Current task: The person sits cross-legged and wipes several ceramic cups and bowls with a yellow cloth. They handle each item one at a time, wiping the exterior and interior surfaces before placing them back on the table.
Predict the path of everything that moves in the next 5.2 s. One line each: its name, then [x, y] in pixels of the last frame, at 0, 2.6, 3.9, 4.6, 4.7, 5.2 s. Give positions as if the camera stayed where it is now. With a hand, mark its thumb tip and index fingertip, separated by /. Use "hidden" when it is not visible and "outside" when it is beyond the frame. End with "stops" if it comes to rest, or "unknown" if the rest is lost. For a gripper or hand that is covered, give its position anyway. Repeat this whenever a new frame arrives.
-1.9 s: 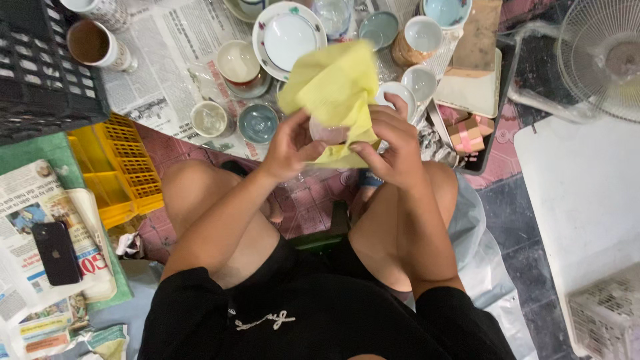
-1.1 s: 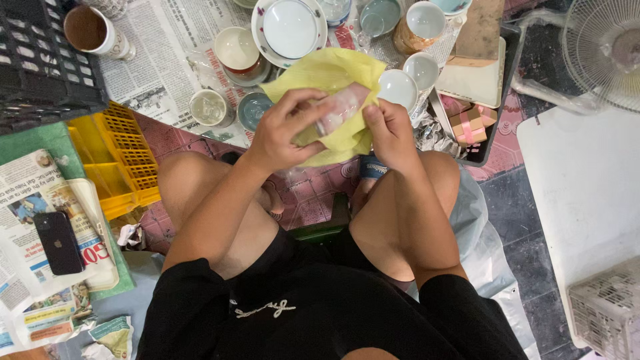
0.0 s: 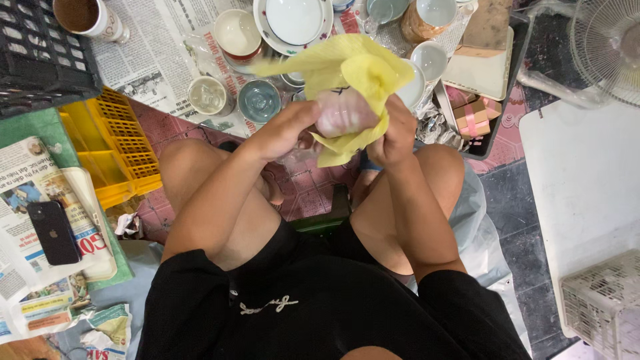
yellow cloth: [350, 75] [295, 151] [292, 118] [267, 139] [248, 142] [246, 141]
red bowl with cream interior: [238, 35] [238, 35] [180, 5] [256, 86] [260, 85] [280, 79]
right hand: [370, 115]/[363, 108] [333, 129]/[323, 138] [340, 95]/[341, 114] [295, 138]/[283, 105] [275, 150]/[269, 113] [265, 144]/[267, 129]

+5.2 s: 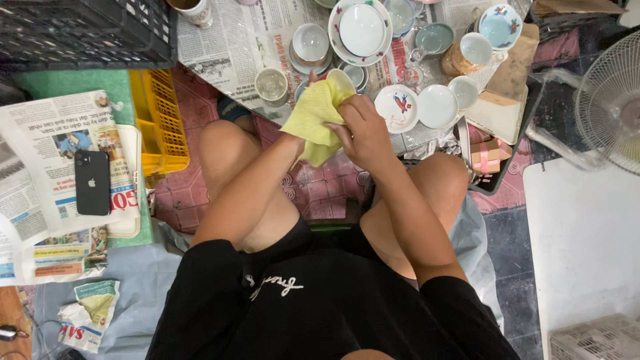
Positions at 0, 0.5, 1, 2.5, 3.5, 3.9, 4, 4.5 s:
yellow cloth: [316, 120] [327, 120] [347, 132] [323, 98] [329, 96] [321, 105] stops
red bowl with cream interior: [335, 88] [334, 86] [349, 107] [316, 78] [317, 64] [322, 79] stops
left hand: [312, 73]/[337, 76] [346, 109]/[345, 74] [329, 87]/[363, 96] [293, 66]/[320, 54] [316, 92]/[312, 40] [298, 74]/[325, 56] [300, 75]/[323, 54] [299, 79]/[320, 52]
right hand: [330, 127]/[338, 113] [349, 125]/[348, 102] [366, 106]/[373, 96] [327, 107]/[329, 97] [336, 99]/[335, 89] stops

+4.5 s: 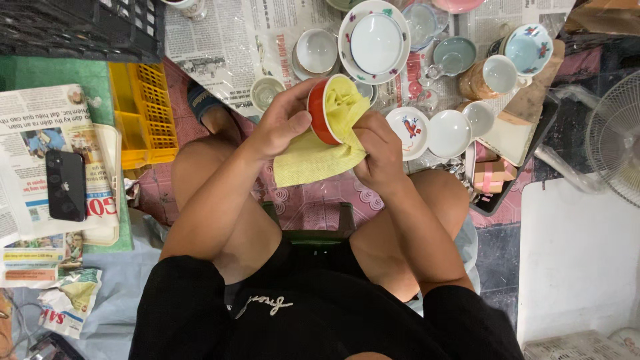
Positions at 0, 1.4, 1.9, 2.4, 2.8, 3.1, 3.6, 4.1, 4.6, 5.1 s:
yellow cloth: [328, 140] [331, 140] [340, 122] [342, 151] [349, 175] [376, 113] [371, 116] [355, 144] [328, 153] [315, 146]
red bowl with cream interior: [329, 109] [333, 110] [316, 113] [310, 134] [326, 148] [305, 135] [314, 140] [290, 108] [310, 106] [327, 104]
left hand: [307, 118]/[331, 79] [329, 145]/[328, 69] [299, 117]/[332, 85] [285, 107]/[344, 120] [308, 113]/[350, 129] [279, 103]/[329, 129] [285, 95]/[337, 142] [248, 85]/[314, 90] [311, 114]/[353, 119] [320, 137]/[341, 124]
right hand: [344, 141]/[345, 133] [337, 144]/[341, 130] [348, 153]/[350, 115] [367, 155]/[378, 147] [387, 162]/[381, 148] [389, 118]/[401, 112] [384, 106]/[388, 104] [440, 135]/[423, 123] [386, 123]/[391, 123] [353, 146]/[345, 132]

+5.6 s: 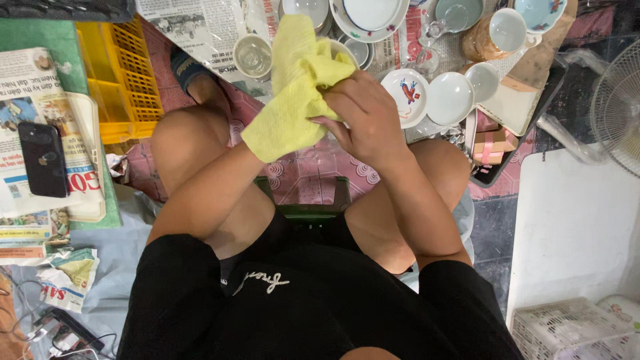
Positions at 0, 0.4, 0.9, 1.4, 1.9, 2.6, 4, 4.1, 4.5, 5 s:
yellow cloth: [298, 90] [314, 96] [313, 92] [321, 85] [321, 83] [322, 74] [322, 76] [324, 75] [322, 66] [313, 85]
left hand: [325, 116]/[331, 89] [321, 98]/[333, 72] [326, 96]/[328, 57] [331, 97]/[320, 29] [317, 74]/[336, 49] [338, 95]/[323, 20] [331, 93]/[307, 10] [334, 94]/[306, 9] [301, 62]/[313, 31] [329, 100]/[346, 80]
right hand: [312, 119]/[325, 96] [329, 119]/[344, 100] [330, 111]/[337, 105] [335, 106]/[346, 98] [341, 105]/[349, 97] [346, 97]/[350, 85] [346, 94]/[350, 83] [345, 95]/[350, 83] [337, 102]/[345, 80] [317, 134]/[345, 44]

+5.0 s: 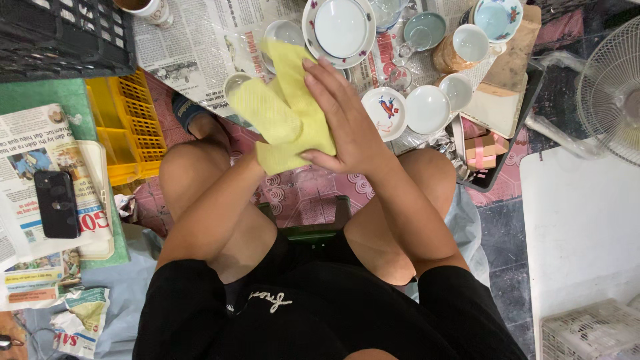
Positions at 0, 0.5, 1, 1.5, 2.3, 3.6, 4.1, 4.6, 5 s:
yellow cloth: [287, 110] [304, 98] [306, 106] [313, 102] [315, 117] [304, 111] [312, 103] [307, 96] [282, 84]
left hand: [311, 123]/[326, 104] [324, 136]/[313, 94] [306, 118]/[315, 98] [328, 140]/[324, 103] [331, 131]/[324, 82] [324, 141]/[317, 101] [254, 96]/[311, 83] [269, 85]/[301, 70] [221, 76]/[257, 52]
right hand: [297, 153]/[310, 73] [316, 143]/[338, 51] [306, 157]/[312, 74] [320, 132]/[312, 94] [345, 117]/[339, 60] [333, 151]/[306, 75] [324, 99]/[332, 73] [354, 81]/[360, 77] [356, 87]/[359, 79]

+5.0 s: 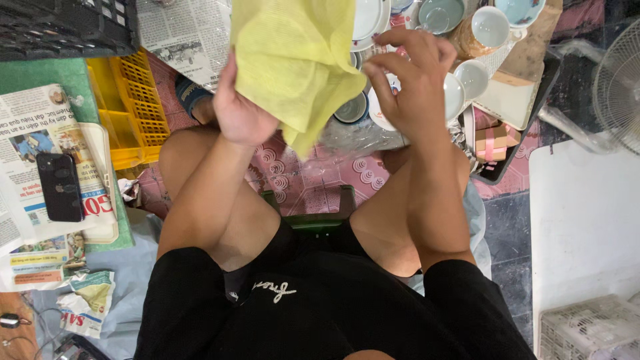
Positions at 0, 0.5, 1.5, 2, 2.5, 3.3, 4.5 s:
yellow cloth: [295, 65] [309, 57] [333, 62] [321, 63] [329, 75] [307, 80] [301, 80]
left hand: [231, 55]/[270, 29] [280, 96]/[301, 59] [286, 95]/[275, 71] [291, 78]/[287, 64] [327, 103]/[326, 82] [316, 77]/[299, 47] [306, 81]/[293, 55]
right hand: [374, 71]/[379, 62] [344, 82]/[351, 40] [372, 67]/[364, 50] [375, 66]/[367, 53] [380, 71]/[372, 42] [334, 89]/[341, 52] [357, 60]/[357, 60]

